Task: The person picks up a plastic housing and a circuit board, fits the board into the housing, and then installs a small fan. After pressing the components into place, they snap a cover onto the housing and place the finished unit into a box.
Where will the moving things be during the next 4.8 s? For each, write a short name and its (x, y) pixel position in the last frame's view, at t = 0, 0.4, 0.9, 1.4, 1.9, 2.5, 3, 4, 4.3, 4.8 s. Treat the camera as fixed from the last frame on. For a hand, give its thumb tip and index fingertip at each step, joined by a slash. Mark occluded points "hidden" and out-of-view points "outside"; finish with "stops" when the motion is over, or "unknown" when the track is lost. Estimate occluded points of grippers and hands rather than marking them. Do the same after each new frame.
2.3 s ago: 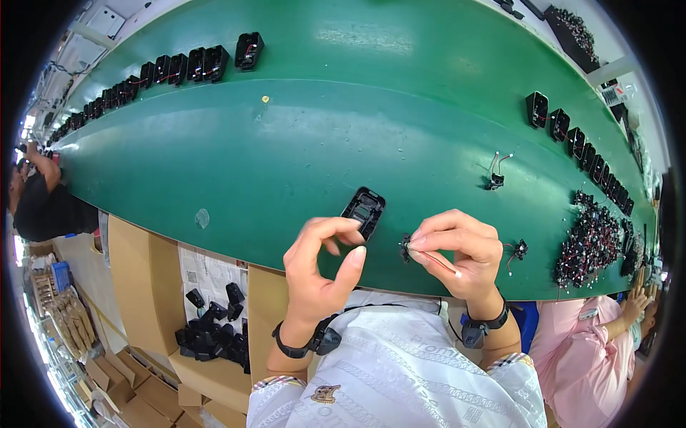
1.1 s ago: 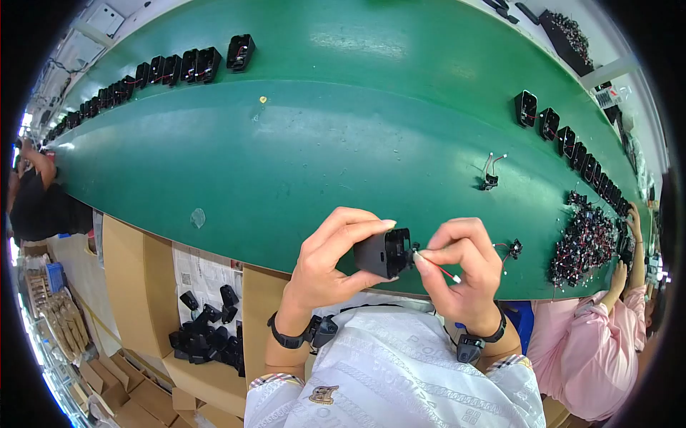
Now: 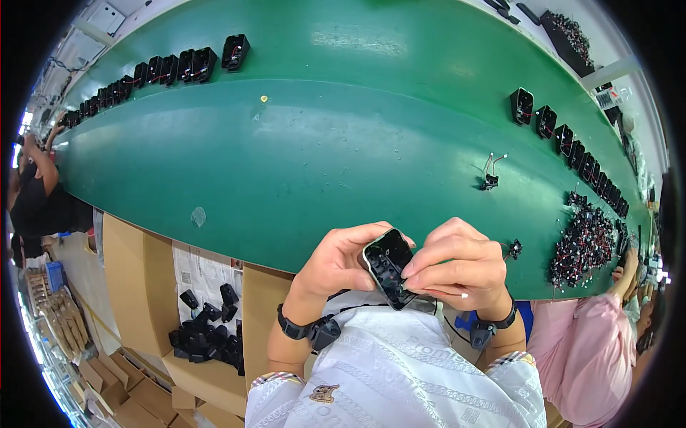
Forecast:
black plastic housing: (390, 267) (390, 261) (381, 261) (278, 56) (244, 55) stops
small wired circuit board: (399, 281) (395, 276) (377, 272) hidden hidden hidden hidden hidden hidden hidden
black plastic housing: hidden hidden hidden hidden hidden hidden (310, 244) (332, 179) (338, 164) (334, 187)
small wired circuit board: (491, 181) (491, 181) (491, 181) (491, 181) (491, 181) (458, 185) (478, 200) (453, 184) (461, 197) (466, 199)
small wired circuit board: (486, 186) (486, 186) (486, 186) (486, 186) (486, 186) (454, 189) (472, 202) hidden hidden (367, 164)
left hand: (370, 290)/(398, 235) (372, 273)/(399, 228) (360, 265)/(387, 198) (211, 199)/(179, 183) (192, 262)/(171, 257) (196, 246)/(191, 239) (332, 249)/(322, 219) (358, 175)/(341, 159) (349, 166)/(332, 146) (340, 194)/(326, 176)
right hand: (407, 289)/(412, 282) (405, 276)/(406, 268) (391, 296)/(380, 222) (282, 78)/(281, 36) (426, 104)/(413, 65) (457, 197)/(461, 168) (472, 205)/(472, 164) (460, 192)/(453, 177) (466, 201)/(463, 193) (469, 201)/(470, 199)

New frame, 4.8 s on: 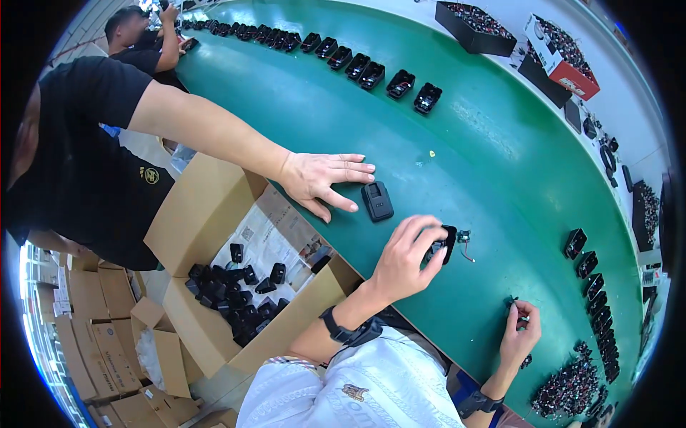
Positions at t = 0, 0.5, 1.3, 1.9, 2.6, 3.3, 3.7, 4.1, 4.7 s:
black plastic housing: (442, 244) (446, 249) (466, 296) (473, 321) (471, 316) (468, 307) (471, 311) stops
small wired circuit board: (513, 305) (514, 305) (495, 315) (481, 320) (486, 326) (478, 317) (471, 323) (497, 331) (473, 326)
left hand: (442, 251)/(442, 232) (447, 270)/(455, 225) (457, 316)/(474, 271) (465, 343)/(489, 294) (453, 348)/(482, 283) (454, 336)/(481, 275) (457, 341)/(486, 280) (462, 337)/(487, 279) (467, 333)/(489, 286)
right hand: (516, 308)/(517, 306) (515, 309)/(517, 307) (498, 320)/(499, 317) (482, 324)/(486, 320) (488, 331)/(495, 328) (483, 324)/(492, 321) (473, 328)/(483, 326) (509, 331)/(502, 328) (480, 329)/(489, 332)

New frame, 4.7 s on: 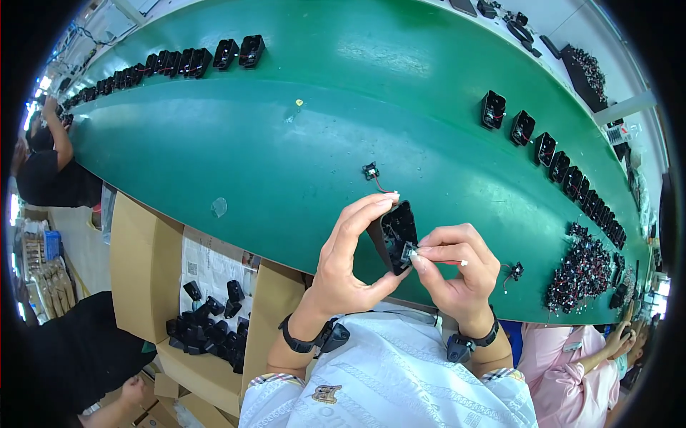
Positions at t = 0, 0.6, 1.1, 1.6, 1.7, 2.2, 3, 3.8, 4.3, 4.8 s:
black plastic housing: (394, 236) (397, 232) (397, 245) (405, 231) (408, 231) (434, 231) (440, 246) (526, 235) (555, 244) (488, 234)
small wired circuit board: (409, 254) (403, 240) (393, 258) (408, 242) hidden hidden hidden hidden hidden (478, 255)
left hand: (405, 264)/(391, 202) (406, 250)/(387, 214) (405, 282)/(391, 203) (420, 271)/(399, 193) (427, 263)/(402, 199) (413, 212)/(411, 213) (427, 233)/(429, 209) (433, 222)/(431, 211) (416, 237)/(418, 217) (489, 224)/(483, 194)
right hand: (416, 253)/(428, 252) (410, 242)/(422, 244) (417, 278)/(411, 253) (418, 280)/(420, 247) (422, 275)/(425, 245) (468, 253)/(420, 212) (440, 268)/(440, 264) (528, 255)/(529, 230) (558, 279)/(567, 243) (471, 263)/(494, 248)

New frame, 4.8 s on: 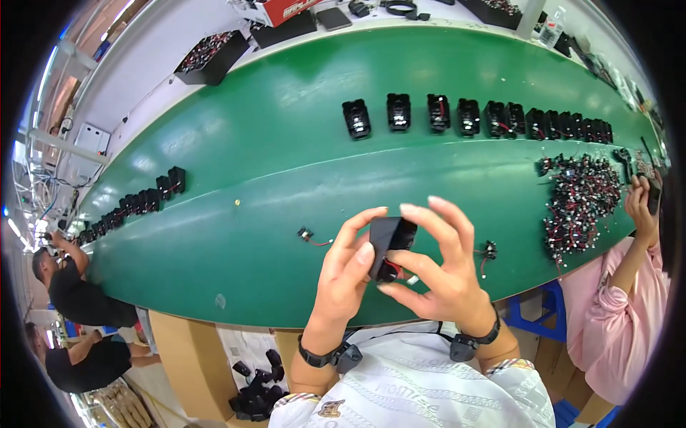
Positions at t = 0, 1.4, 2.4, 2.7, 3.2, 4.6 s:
black plastic housing: (389, 247) (355, 273) (373, 262) (378, 262) hidden (380, 263)
small wired circuit board: (387, 271) (384, 288) (414, 266) (426, 258) (440, 243) (380, 274)
left hand: (369, 244)/(378, 208) (323, 290)/(340, 227) (330, 271)/(360, 228) (345, 271)/(358, 228) unknown
right hand: (392, 278)/(397, 258) (391, 291)/(396, 287) (422, 266)/(420, 260) (441, 252)/(434, 250) (453, 234)/(433, 231) (399, 272)/(402, 266)

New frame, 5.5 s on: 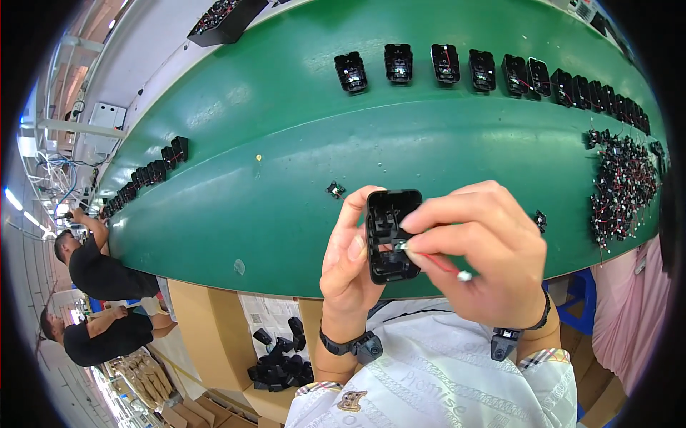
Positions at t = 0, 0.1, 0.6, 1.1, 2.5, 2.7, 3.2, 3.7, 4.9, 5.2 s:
black plastic housing: (393, 235) (392, 239) (396, 247) (398, 237) (404, 204) (401, 201) (402, 205) (398, 204) (389, 213) (426, 205)
small wired circuit board: (400, 247) (416, 246) (426, 253) (402, 248) hidden hidden hidden hidden (415, 223) (436, 217)
left hand: (354, 242)/(370, 185) (350, 252)/(372, 186) (357, 256)/(381, 191) (371, 246)/(371, 189) (387, 207)/(387, 172) (383, 207)/(384, 172) (382, 207)/(384, 173) (377, 207)/(382, 174) (363, 212)/(377, 180) (401, 202)/(408, 165)
right hand: (420, 245)/(430, 242) (429, 246)/(441, 242) (436, 253)/(438, 239) (417, 255)/(422, 248) (440, 234)/(447, 230) (437, 233)/(443, 229) (427, 230)/(434, 224) unknown

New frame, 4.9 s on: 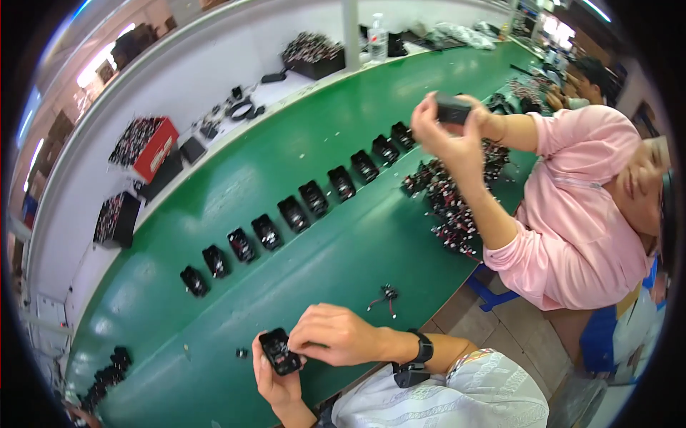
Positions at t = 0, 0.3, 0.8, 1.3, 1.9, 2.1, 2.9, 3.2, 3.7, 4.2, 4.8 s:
black plastic housing: (280, 351) (294, 337) (285, 350) (290, 355) (291, 357) (293, 358) (303, 357) (295, 361) (301, 362) (309, 343) (315, 347)
small wired circuit board: (285, 354) (297, 344) (282, 361) (287, 363) (292, 365) (293, 367) (300, 370) (296, 374) (300, 371) hidden hidden
left hand: (260, 360)/(262, 332) (273, 345)/(272, 315) (272, 362)/(265, 329) (274, 368)/(269, 331) (278, 372)/(273, 333) (279, 373)/(274, 333) (282, 368)/(285, 337) (272, 373)/(280, 340) (282, 378)/(280, 343) (289, 355)/(282, 340) (295, 349)/(291, 349)
right hand: (299, 348)/(299, 344) (312, 343)/(305, 344) (304, 364)/(289, 362) (305, 362)/(290, 363) (307, 363)/(291, 363) (308, 364)/(292, 364) (321, 368)/(301, 366) (326, 375)/(302, 372) (331, 370)/(307, 366) (331, 359)/(328, 347) (334, 346)/(309, 346)

